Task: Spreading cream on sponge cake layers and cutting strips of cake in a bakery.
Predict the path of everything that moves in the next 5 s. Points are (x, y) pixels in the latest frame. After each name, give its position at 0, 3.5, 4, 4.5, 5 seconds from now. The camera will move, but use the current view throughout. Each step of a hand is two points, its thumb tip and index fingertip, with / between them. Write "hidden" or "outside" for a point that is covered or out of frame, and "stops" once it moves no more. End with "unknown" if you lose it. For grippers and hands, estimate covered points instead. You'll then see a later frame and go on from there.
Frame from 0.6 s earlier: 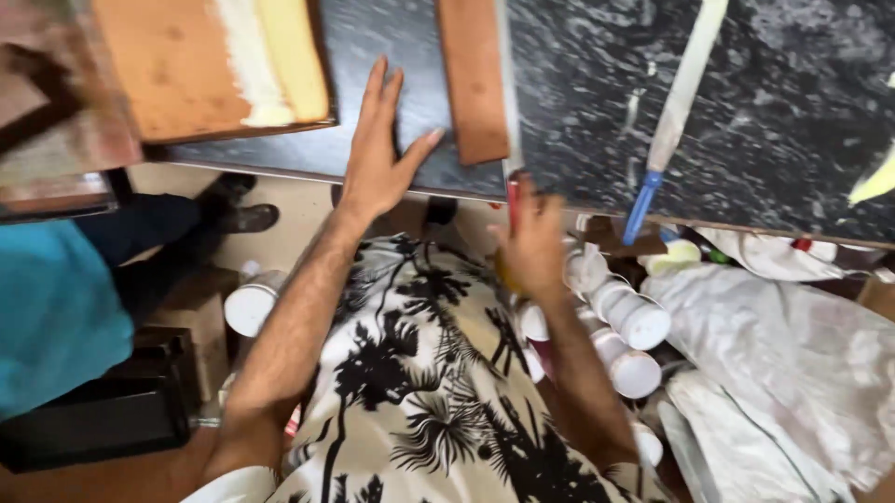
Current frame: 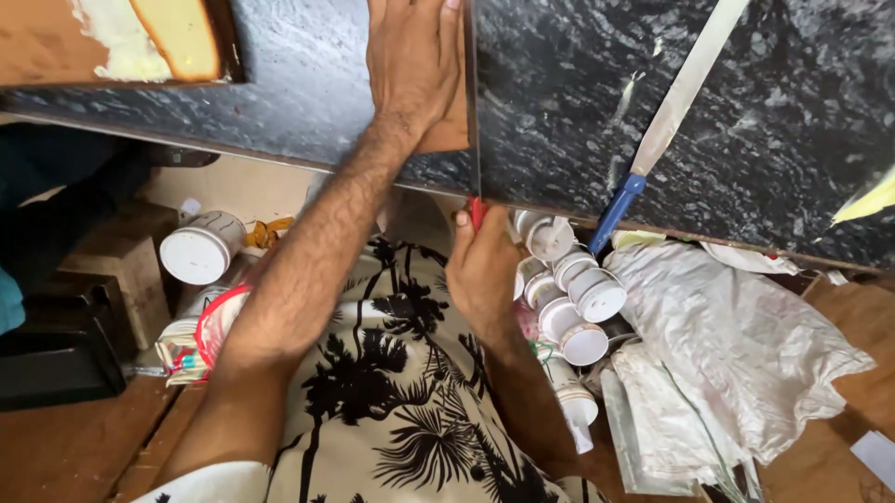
long red-handled knife: (474, 84) (491, 156) (527, 109) stops
narrow brown cake block: (447, 63) (426, 64) outside outside (459, 32)
thin yellow cake slice: hidden (514, 65) (514, 65) (445, 61) (558, 99)
left hand: outside (432, 1)/(419, 12) (458, 48)/outside (408, 154)/(401, 52) (431, 173)/(430, 108)
right hand: (462, 215)/(477, 211) (445, 176)/(463, 177) (497, 211)/(505, 208) (451, 139)/(490, 128) (621, 82)/(653, 72)

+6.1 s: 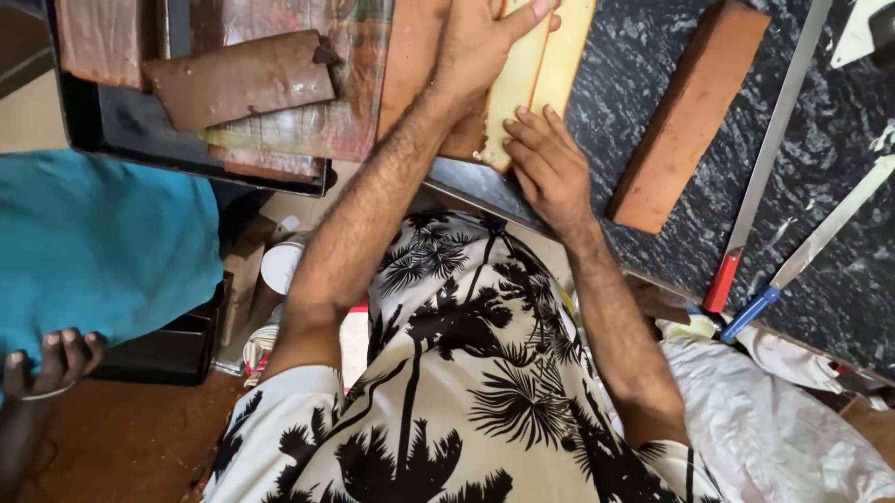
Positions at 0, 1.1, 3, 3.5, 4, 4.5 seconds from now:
thin yellow cake slice: (520, 70) (533, 68) (521, 81) (518, 75) (504, 67) (488, 48)
large sponge cake slab: (468, 77) (468, 77) (468, 77) (468, 77) (468, 77) (462, 29)
left hand: outside outside (567, 74)/outside (528, 208)/(532, 93) (496, 209)/(508, 102) (421, 129)/(362, 38)
right hand: (512, 156)/(507, 142) (610, 214)/(602, 194) (638, 218)/(631, 200) (554, 181)/(575, 129) (497, 195)/(530, 127) (548, 83)/(577, 51)

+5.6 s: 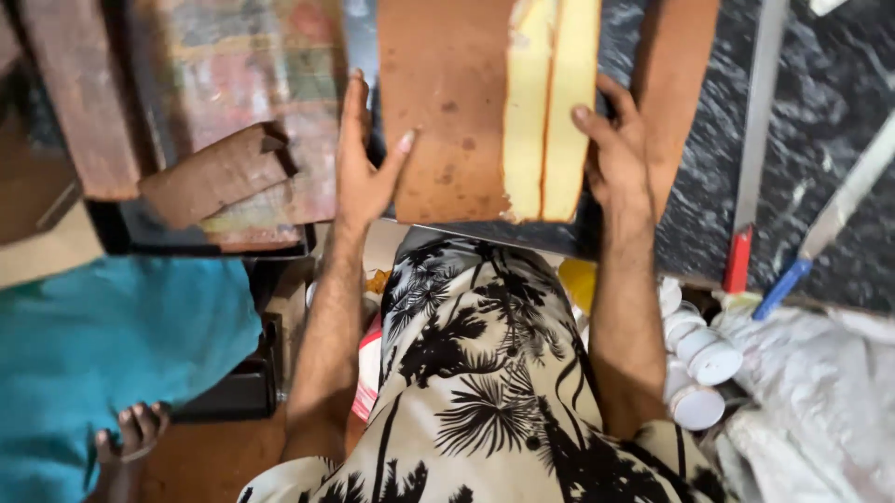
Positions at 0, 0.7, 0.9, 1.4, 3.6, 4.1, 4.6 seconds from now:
long red-handled knife: (759, 126) (811, 143) (637, 171) (538, 184) (503, 195) (498, 193) (506, 198)
thin yellow cake slice: (527, 105) (546, 91) (560, 101) (581, 110) hidden hidden hidden
large sponge cake slab: (485, 101) (506, 90) (515, 100) (537, 109) hidden hidden hidden
left hand: (410, 140)/(357, 79) (442, 90)/(392, 35) (434, 79)/(399, 31) (442, 51)/(439, 68) unknown
right hand: (576, 114)/(596, 79) (752, 272)/(756, 248) (603, 301)/(601, 300) (513, 253)/(511, 264) (465, 257)/(461, 264) (460, 248)/(461, 259) (483, 297)/(484, 307)

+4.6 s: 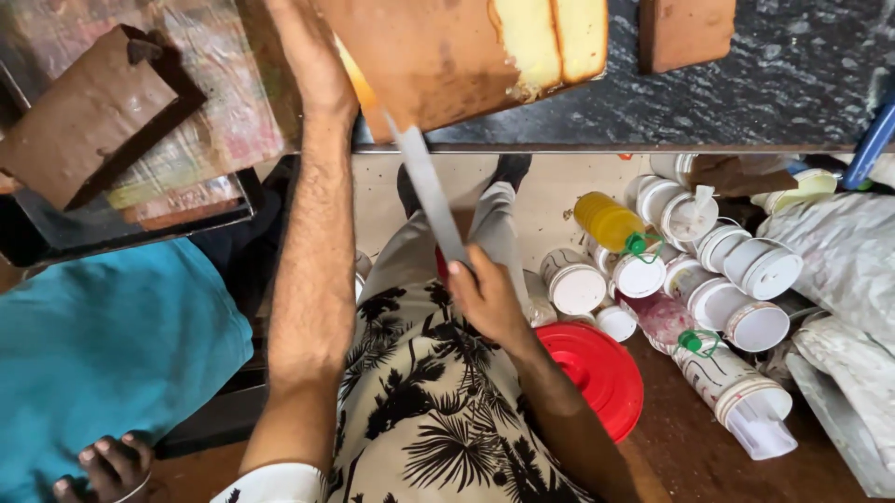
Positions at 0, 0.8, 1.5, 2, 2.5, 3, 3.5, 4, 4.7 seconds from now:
long red-handled knife: (417, 161) outside (708, 34) (527, 59) stops
narrow brown cake block: (691, 31) (691, 31) (691, 31) (691, 31) (691, 31) (691, 31) (691, 31) (691, 31) outside
thin yellow cake slice: hidden outside (410, 12) (416, 49) (408, 12) (325, 52) hidden hidden hidden
large sponge cake slab: hidden (443, 7) (366, 30) (367, 62) (362, 46) (248, 83) (290, 30) (321, 42) (335, 141)
thin brown cake crust piece: (392, 49) outside outside stops
right hand: (450, 267)/(455, 277) (733, 213)/(724, 229) (679, 161)/(706, 125) (491, 107)/(489, 120) (467, 83)/(453, 86) (511, 49)/outside outside outside (564, 12)/outside

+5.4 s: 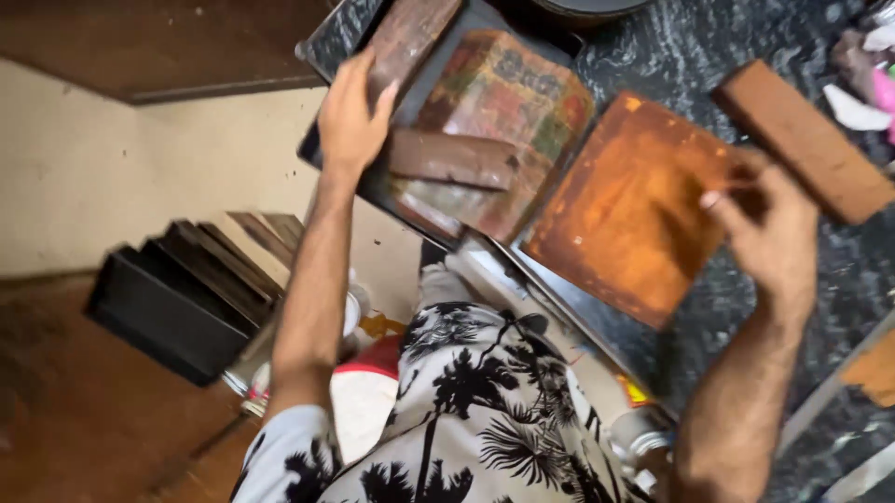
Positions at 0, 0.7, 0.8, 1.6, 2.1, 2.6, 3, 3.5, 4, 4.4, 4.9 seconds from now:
large sponge cake slab: (632, 207) (632, 207) (632, 207) (632, 207) (632, 207) (632, 207) (591, 193) (638, 210) (664, 210) (704, 213) (704, 213)
wide cake strip with rounded edge: (408, 42) (422, 87) (410, 101) (488, 143) (597, 222) (731, 320) (681, 244) (706, 272) (699, 267) (760, 309) (709, 266)
greasy brown baking paper: (408, 42) (419, 83) (405, 96) (420, 142) (463, 119) (532, 84) stops
left hand: (395, 93)/(372, 60) (403, 90)/(383, 21) (364, 82)/(411, 64) (239, 69)/(289, 63) unknown
right hand: (711, 196)/(740, 169) (517, 238)/(539, 204) (458, 192)/(488, 146) (483, 147)/(528, 111) (654, 255)/(622, 226) (764, 325)/(774, 312) (701, 253)/(723, 238) (728, 270)/(741, 258) (730, 250)/(738, 252) (760, 354)/(785, 333) (710, 264)/(787, 251)

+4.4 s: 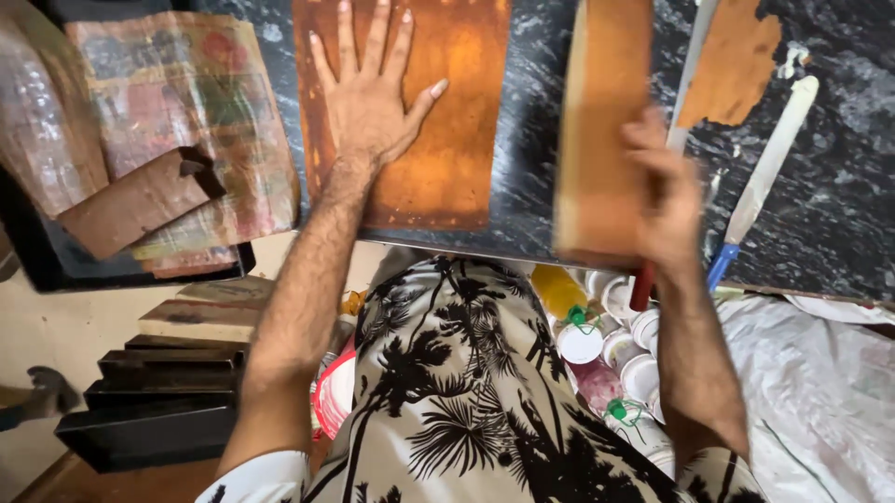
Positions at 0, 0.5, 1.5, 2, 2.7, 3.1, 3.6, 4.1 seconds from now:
large sponge cake slab: (401, 105) (401, 105) (401, 105) (401, 105) (401, 105) (434, 111) (369, 138) (369, 138)
wide cake strip with rounded edge: (606, 126) (546, 101) (535, 118) (546, 118) (553, 114) (555, 107) (489, 85) (489, 85)
left hand: (445, 83)/(408, 10) (493, 89)/(476, 18) (495, 223)/(524, 174) (496, 209)/(522, 170) (486, 231)/(485, 139) (453, 83)/(407, 9) (254, 208)/(236, 169) (369, 303)/(374, 281)
right hand: (625, 181)/(629, 148) (539, 102)/(602, 34) (561, 23)/(566, 36) (587, 78)/(618, 38) (539, 178)/(575, 130) (549, 151)/(582, 100) (382, 95)/(393, 29) (389, 296)/(386, 266)

